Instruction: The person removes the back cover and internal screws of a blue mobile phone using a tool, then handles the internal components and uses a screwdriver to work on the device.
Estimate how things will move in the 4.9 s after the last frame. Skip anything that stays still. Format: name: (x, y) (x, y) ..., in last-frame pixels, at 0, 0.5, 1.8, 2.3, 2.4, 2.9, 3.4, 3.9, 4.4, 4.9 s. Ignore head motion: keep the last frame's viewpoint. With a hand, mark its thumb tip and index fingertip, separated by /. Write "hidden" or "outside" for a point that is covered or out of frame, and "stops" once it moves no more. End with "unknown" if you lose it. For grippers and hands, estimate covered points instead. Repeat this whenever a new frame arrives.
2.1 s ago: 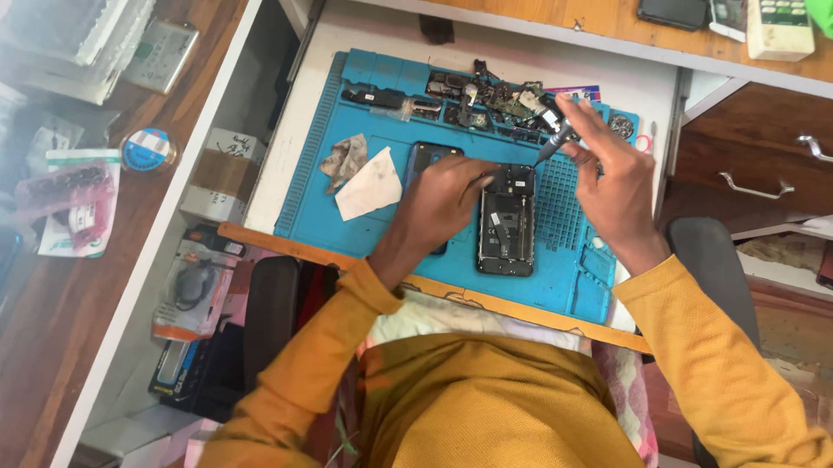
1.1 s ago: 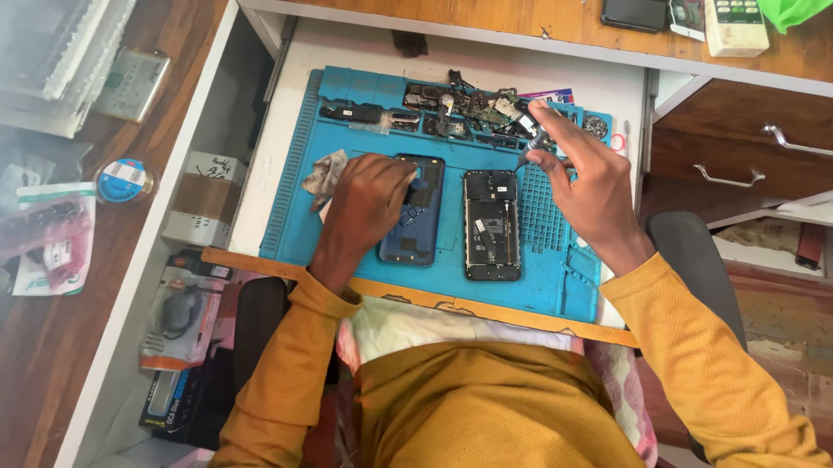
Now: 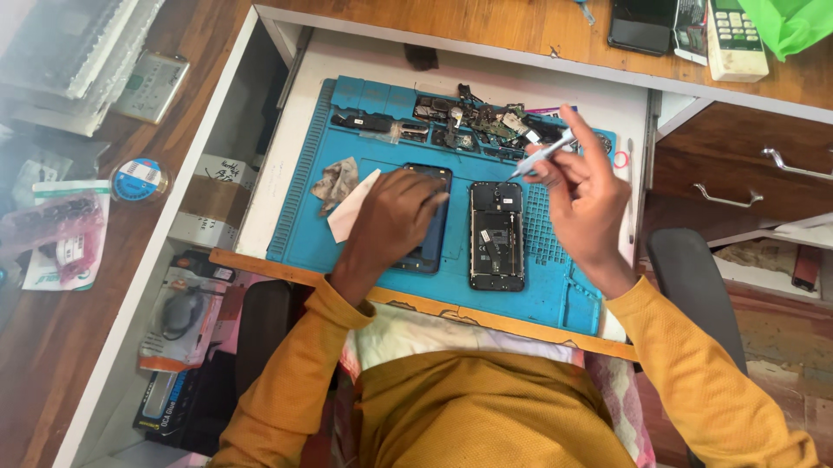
silver precision screwdriver: (541, 155) (543, 147) (518, 156) (516, 154) (516, 158) (512, 165) (532, 153) (529, 156) (519, 159) (519, 162)
left hand: (443, 199)/(439, 187) (431, 201)/(417, 198) (430, 215)/(407, 210) (429, 212)/(405, 213) (429, 212)/(407, 213) (432, 209)/(412, 209) stops
right hand: (536, 163)/(562, 107) (538, 152)/(569, 101) (506, 167)/(513, 131) (502, 155)/(509, 123) (502, 155)/(512, 125) (504, 164)/(508, 137) (528, 166)/(525, 125) (548, 158)/(529, 123) (523, 172)/(511, 133) (546, 169)/(508, 132)

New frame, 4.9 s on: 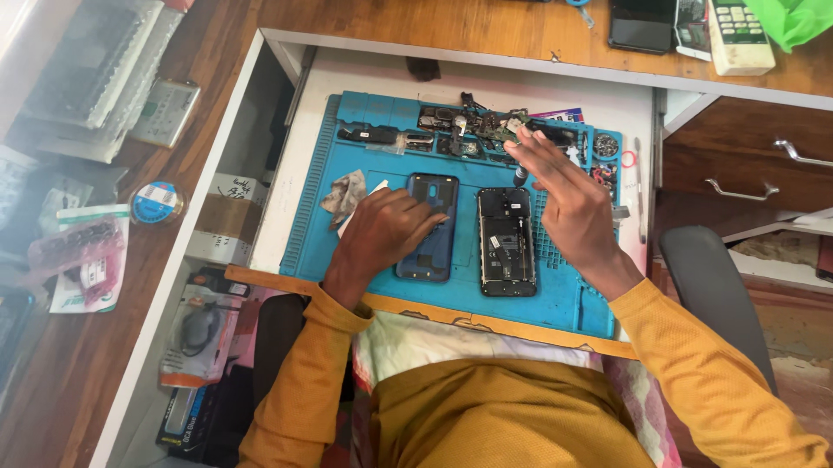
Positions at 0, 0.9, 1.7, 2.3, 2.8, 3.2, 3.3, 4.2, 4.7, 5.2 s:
silver precision screwdriver: (522, 170) (518, 167) (524, 151) (527, 151) (510, 151) (506, 156) (505, 157) (505, 158) (498, 161) (484, 181)
left hand: (440, 220)/(421, 222) (446, 219)/(425, 221) (501, 220)/(492, 179) (492, 200)/(482, 194) (438, 231)/(426, 215) (440, 216)/(429, 212) (443, 214)/(429, 211) (459, 198)/(447, 192) (492, 177)/(502, 143) (484, 183)/(491, 175)
right hand: (550, 176)/(509, 142) (547, 166)/(509, 131) (519, 168)/(530, 111) (527, 163)/(550, 104) (505, 167)/(514, 113) (502, 172)/(502, 121) (504, 172)/(501, 123) (490, 170)/(495, 137) (528, 168)/(493, 136) (522, 188)/(473, 160)

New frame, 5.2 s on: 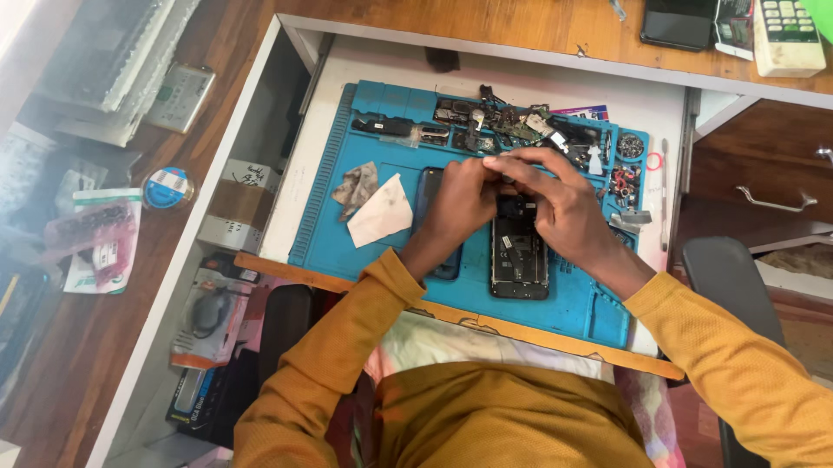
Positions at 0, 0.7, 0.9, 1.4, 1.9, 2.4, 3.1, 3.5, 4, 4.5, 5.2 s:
silver precision screwdriver: (502, 179) (522, 166) (524, 160) (521, 162) (524, 162) (527, 160) (542, 148) (515, 161) (512, 158) (508, 164) (504, 170)
left hand: (503, 180)/(511, 172) (516, 173)/(500, 172) (487, 139)/(473, 160) (501, 197)/(497, 180) (503, 206)/(500, 190) (506, 205)/(502, 190) (501, 202)/(489, 194) (439, 229)/(437, 217) (452, 234)/(443, 219) (503, 173)/(511, 154) (508, 181)/(493, 166)
right hand: (543, 188)/(492, 157) (533, 169)/(510, 132) (526, 172)/(518, 125) (538, 168)/(514, 133) (554, 162)/(517, 127) (548, 171)/(520, 130) (539, 159)/(561, 99) (516, 176)/(517, 125) (503, 176)/(505, 129) (511, 173)/(496, 135) (507, 180)/(495, 141)

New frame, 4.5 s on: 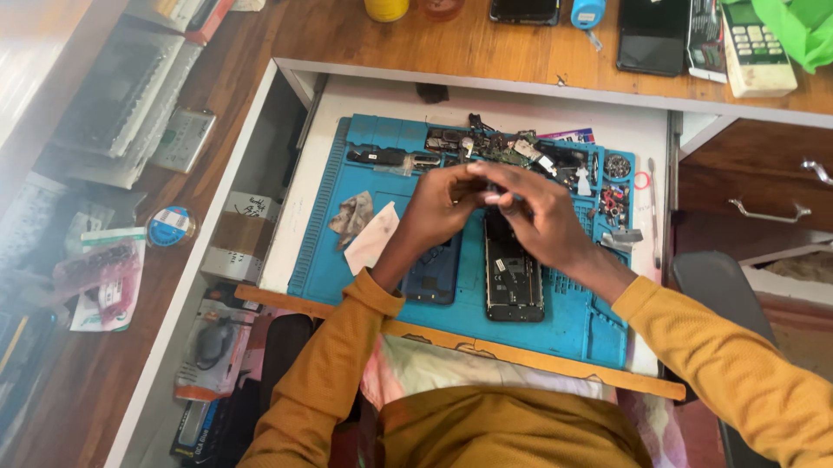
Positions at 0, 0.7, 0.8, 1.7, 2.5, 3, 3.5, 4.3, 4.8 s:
left hand: (489, 198)/(497, 180) (495, 205)/(481, 191) (494, 205)/(479, 189) (474, 227)/(475, 222) (470, 221)/(468, 216) (654, 195)/(652, 189) (774, 173)/(793, 162) (720, 202)/(762, 181) (458, 158)/(463, 137)
right hand: (496, 198)/(478, 163) (492, 205)/(478, 169) (492, 209)/(476, 170) (488, 206)/(478, 168) (499, 197)/(494, 152) (486, 213)/(483, 161) (496, 199)/(497, 154) (526, 200)/(492, 156) (508, 206)/(483, 172)

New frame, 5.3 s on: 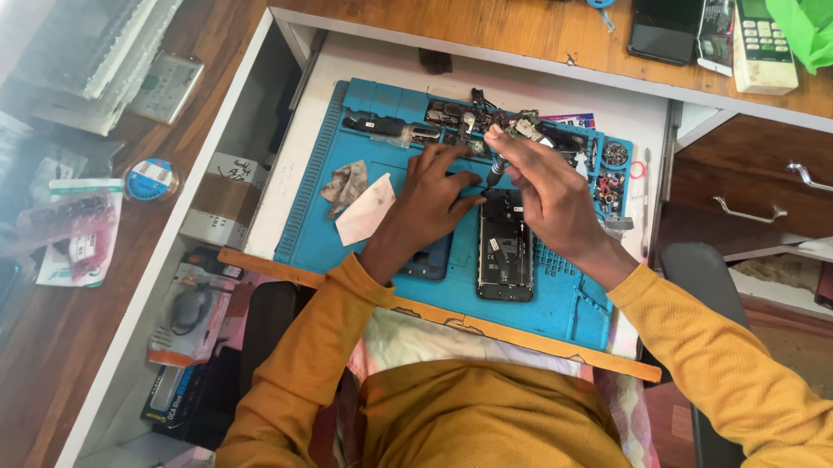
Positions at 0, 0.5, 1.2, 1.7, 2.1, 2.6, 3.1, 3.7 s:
silver precision screwdriver: (497, 168) (502, 162) (552, 154) (555, 160) (557, 160) (551, 165) stops
left hand: (480, 205)/(477, 183) (482, 203)/(480, 182) (425, 218)/(417, 202) (423, 219)/(408, 213) (498, 215)/(498, 201) (516, 221)/(525, 199) (504, 215)/(505, 216) (499, 209)/(538, 178)
right hand: (514, 176)/(492, 137) (507, 175)/(502, 121) (553, 145)/(556, 101) (558, 150)/(549, 114) (553, 158)/(547, 120) (548, 178)/(535, 139) (545, 181)/(535, 160) (545, 182)/(535, 161)

